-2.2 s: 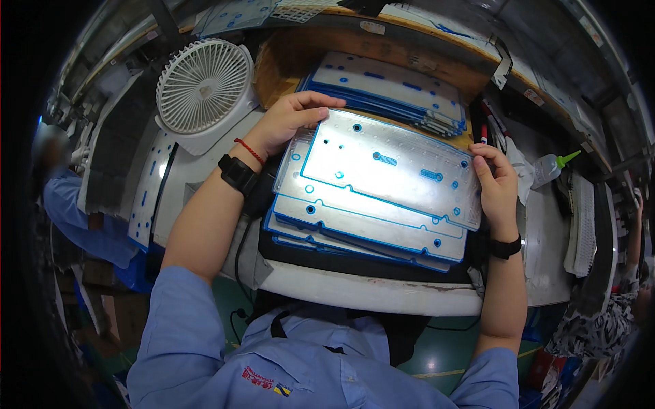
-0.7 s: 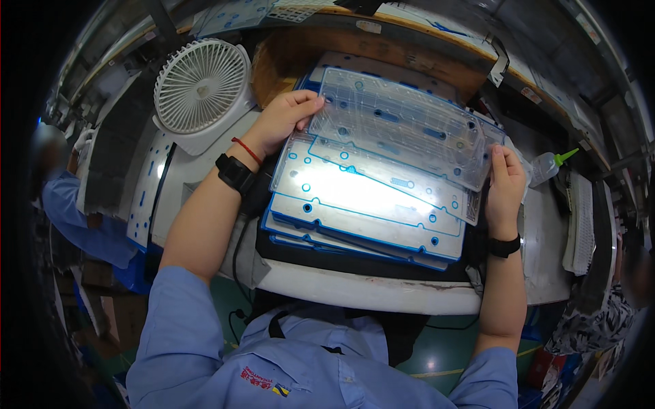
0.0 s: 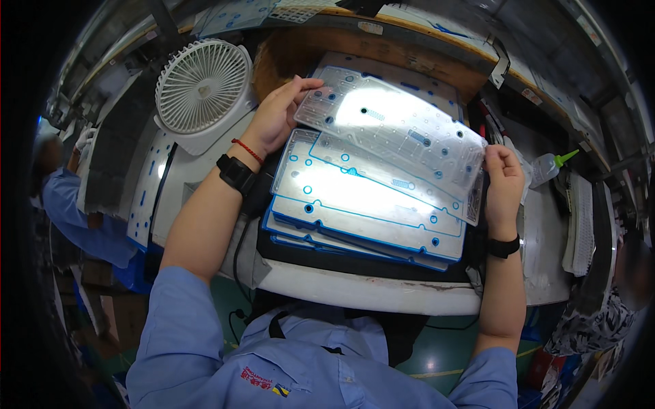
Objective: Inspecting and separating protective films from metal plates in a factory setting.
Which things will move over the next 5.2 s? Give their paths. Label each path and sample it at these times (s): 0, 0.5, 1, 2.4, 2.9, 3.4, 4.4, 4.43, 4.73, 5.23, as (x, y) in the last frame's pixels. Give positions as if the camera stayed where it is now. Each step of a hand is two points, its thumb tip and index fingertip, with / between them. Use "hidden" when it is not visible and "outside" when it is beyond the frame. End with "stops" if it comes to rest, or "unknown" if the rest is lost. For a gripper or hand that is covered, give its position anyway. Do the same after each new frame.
clear circuit film with blue edge: (394, 131) (401, 130) (387, 84) hidden hidden hidden hidden hidden hidden hidden
clear circuit film with blue edge: (394, 178) (394, 178) (394, 178) (401, 114) (408, 106) (398, 130) (390, 83) stops
clear circuit film with blue edge: (366, 190) (366, 190) (366, 190) (366, 190) (366, 190) (366, 190) (366, 190) (366, 190) (376, 176) (397, 141)
left hand: (305, 83)/(321, 81) (319, 100)/(324, 103) (302, 85)/(307, 77) (314, 93)/(322, 97) (308, 91)/(317, 95) (315, 95)/(326, 84) (301, 84)/(304, 77) (300, 83)/(302, 76) (303, 84)/(308, 77) (316, 95)/(329, 110)
right hand: (488, 152)/(486, 144) (483, 154)/(486, 136) (478, 153)/(476, 144) (486, 150)/(477, 150) (491, 151)/(482, 152) (482, 156)/(487, 133) (477, 154)/(476, 138) (473, 154)/(472, 139) (453, 172)/(451, 170) (481, 152)/(476, 152)

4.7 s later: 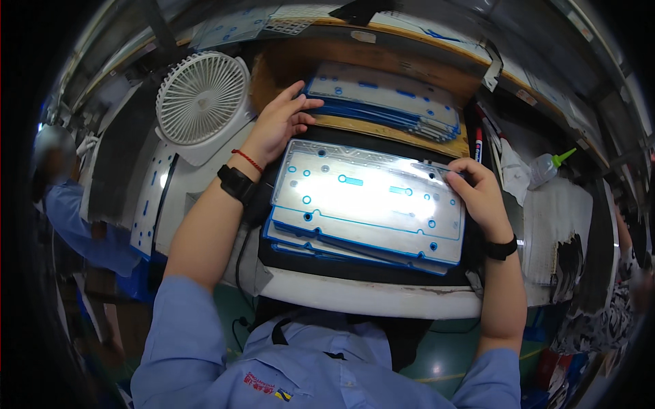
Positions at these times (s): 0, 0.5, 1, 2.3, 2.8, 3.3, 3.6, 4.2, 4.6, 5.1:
clear circuit film with blue edge: (370, 185) (392, 149) (392, 127) (399, 130) (386, 91) stops
stack of translucent white sheets: (553, 227) (553, 227) (553, 227) (553, 227) (553, 227) (553, 227) (563, 232) stops
left hand: (299, 95)/(304, 88) (313, 106)/(326, 120) (313, 106)/(320, 111) (313, 109)/(321, 118) (301, 96)/(302, 87) (289, 87)/(299, 75) (261, 57)/(290, 42) (535, 300)/(537, 282) (553, 228)/(535, 222) (554, 228)/(543, 225)
right hand: (450, 177)/(447, 175) (477, 156)/(472, 157) (481, 154)/(472, 156) (481, 160)/(486, 140) (547, 149)/(552, 133) (616, 205)/(621, 197) (547, 226)/(574, 217) (542, 244)/(569, 227) (543, 243)/(571, 229) (580, 217)/(583, 228)

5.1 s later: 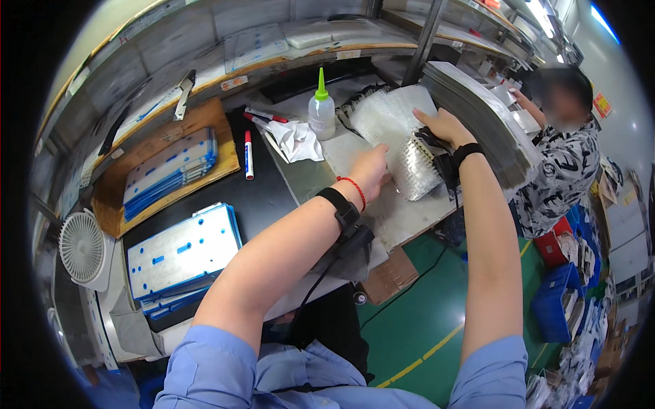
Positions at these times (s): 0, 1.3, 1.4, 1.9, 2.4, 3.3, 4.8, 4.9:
stack of translucent white sheets: (399, 138) (407, 135) (408, 136) (429, 125) (428, 125) (435, 125) (423, 113) (423, 113)
left hand: (384, 146)/(381, 152) (400, 130)/(398, 138) (398, 127)/(402, 136) (436, 110)/(424, 127) (434, 110)/(415, 129) (445, 119)/(418, 133) (286, 143)/(309, 147) (226, 158)/(254, 156)
right hand: (413, 112)/(439, 118) (416, 131)/(433, 108) (417, 131)/(431, 108) (426, 114)/(424, 122) (425, 105)/(425, 115) (488, 142)/(496, 143) (439, 166)/(441, 162) (433, 165)/(438, 156)

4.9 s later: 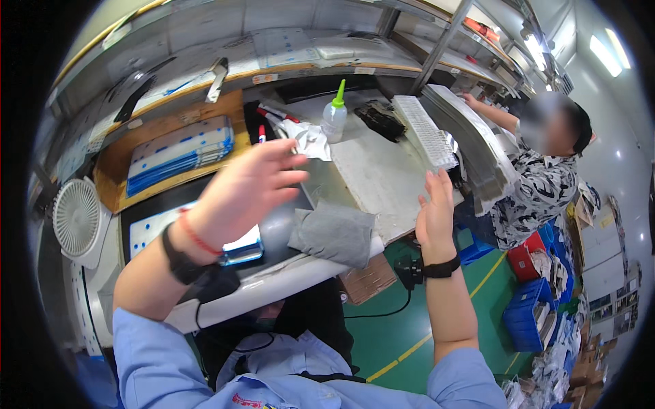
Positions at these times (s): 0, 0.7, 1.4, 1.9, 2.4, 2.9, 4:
clear circuit film with blue edge: (159, 229) (159, 229) (182, 230) (174, 201) (175, 191) (169, 174) (180, 171)
left hand: (282, 143)/(300, 146) (151, 255)/(136, 211) (145, 220)/(147, 196) (139, 179)/(141, 187) (145, 193)/(149, 197) (132, 185)/(137, 188) (138, 185)/(146, 186)
right hand: (434, 176)/(436, 170) (240, 251)/(240, 182) (242, 193)/(246, 170) (247, 161)/(249, 159) (249, 143)/(250, 148) (245, 145)/(246, 154) (251, 155)/(255, 132)

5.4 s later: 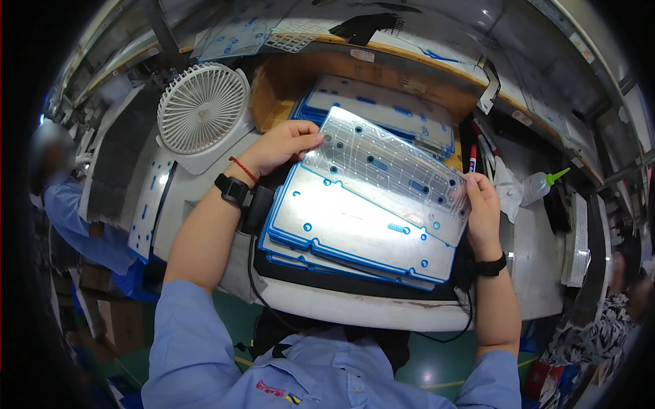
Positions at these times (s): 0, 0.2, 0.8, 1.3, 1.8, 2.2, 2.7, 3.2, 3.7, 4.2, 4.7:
clear circuit film with blue edge: (389, 172) (388, 145) (380, 165) (391, 159) (384, 107) (384, 107) (384, 107) (384, 107) hidden hidden hidden
clear circuit film with blue edge: hidden (367, 219) (367, 219) (367, 219) (367, 219) (371, 211) (375, 205) (388, 176) (388, 141) (401, 132) (390, 158)
left hand: (320, 136)/(318, 145) (310, 120)/(315, 129) (297, 115)/(310, 117) (313, 134)/(322, 137) (296, 109)/(302, 99) (298, 110)/(307, 102) (304, 116)/(323, 118) (314, 139)/(327, 142) (309, 123)/(314, 125) (298, 114)/(309, 117) (309, 127)/(319, 124)
right hand: (469, 178)/(462, 177) (471, 178)/(463, 177) (472, 185)/(471, 180) (470, 183)/(475, 163) (459, 191)/(459, 169) (438, 216)/(440, 197) (450, 198)/(450, 183) (466, 184)/(465, 178) (468, 181)/(462, 180) (487, 177)/(478, 173) (472, 184)/(476, 166)

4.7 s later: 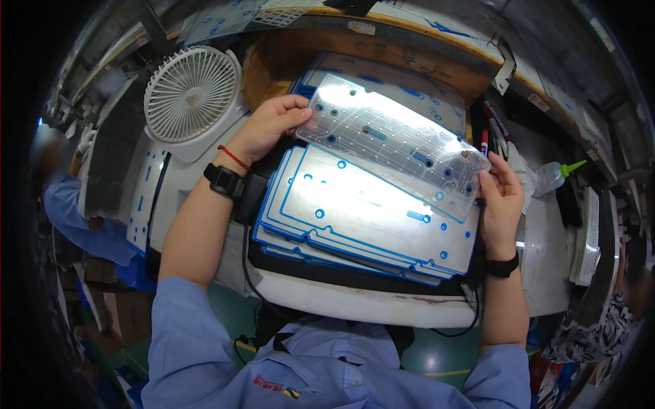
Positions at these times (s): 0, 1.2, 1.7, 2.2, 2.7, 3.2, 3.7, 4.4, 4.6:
clear circuit film with blue edge: (394, 143) (377, 86) stops
clear circuit film with blue edge: (381, 206) (378, 192) (376, 191) (373, 195) (373, 195) (381, 177) (391, 141) (382, 136) (380, 137)
left hand: (307, 109)/(318, 106) (316, 138)/(328, 131) (317, 135)/(324, 130) (316, 137)/(315, 137) (316, 132)/(315, 132) (318, 126)/(324, 130) (310, 105)/(320, 102) (322, 133)/(323, 94) (322, 131)/(320, 93)
right hand: (483, 174)/(488, 154) (457, 193)/(457, 183) (462, 186)/(463, 174) (469, 183)/(468, 182) (468, 182)/(466, 181) (478, 177)/(475, 177) (482, 173)/(477, 169) (469, 193)/(463, 177) (464, 197)/(459, 180)

